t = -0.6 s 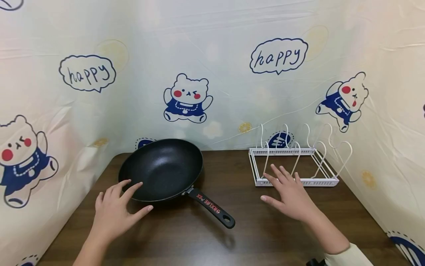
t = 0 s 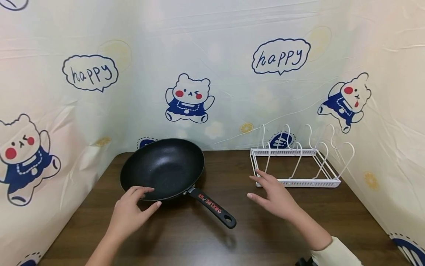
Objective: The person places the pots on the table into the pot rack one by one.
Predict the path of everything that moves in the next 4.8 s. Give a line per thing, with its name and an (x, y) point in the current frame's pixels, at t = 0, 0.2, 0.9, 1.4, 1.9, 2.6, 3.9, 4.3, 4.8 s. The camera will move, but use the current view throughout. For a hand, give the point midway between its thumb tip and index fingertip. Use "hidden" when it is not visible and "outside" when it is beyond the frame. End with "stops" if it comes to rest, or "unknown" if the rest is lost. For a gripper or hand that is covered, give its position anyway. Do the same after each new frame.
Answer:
black wok with handle: (163, 170) (163, 170) (163, 170) (163, 170) (162, 169) (165, 165) (183, 150) (189, 145) (205, 137)
left hand: (151, 198) (158, 201) (181, 208) (186, 199) (189, 196) (191, 198) (208, 197) (208, 194) (216, 193)
right hand: (243, 187) (238, 189) (221, 198) (216, 207) (213, 216) (213, 223) (217, 231) (215, 230) (221, 233)

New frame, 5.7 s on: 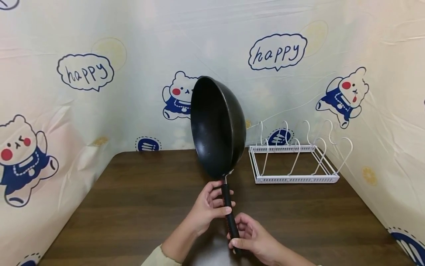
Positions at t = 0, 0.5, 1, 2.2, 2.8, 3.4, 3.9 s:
black wok with handle: (218, 128) (231, 122) (241, 117) (268, 99) (284, 103) (284, 128) (281, 137)
left hand: (222, 196) (235, 189) (244, 185) (267, 178) (275, 181) (275, 195) (272, 199)
right hand: (226, 235) (238, 226) (247, 221) (267, 210) (271, 212) (271, 227) (267, 230)

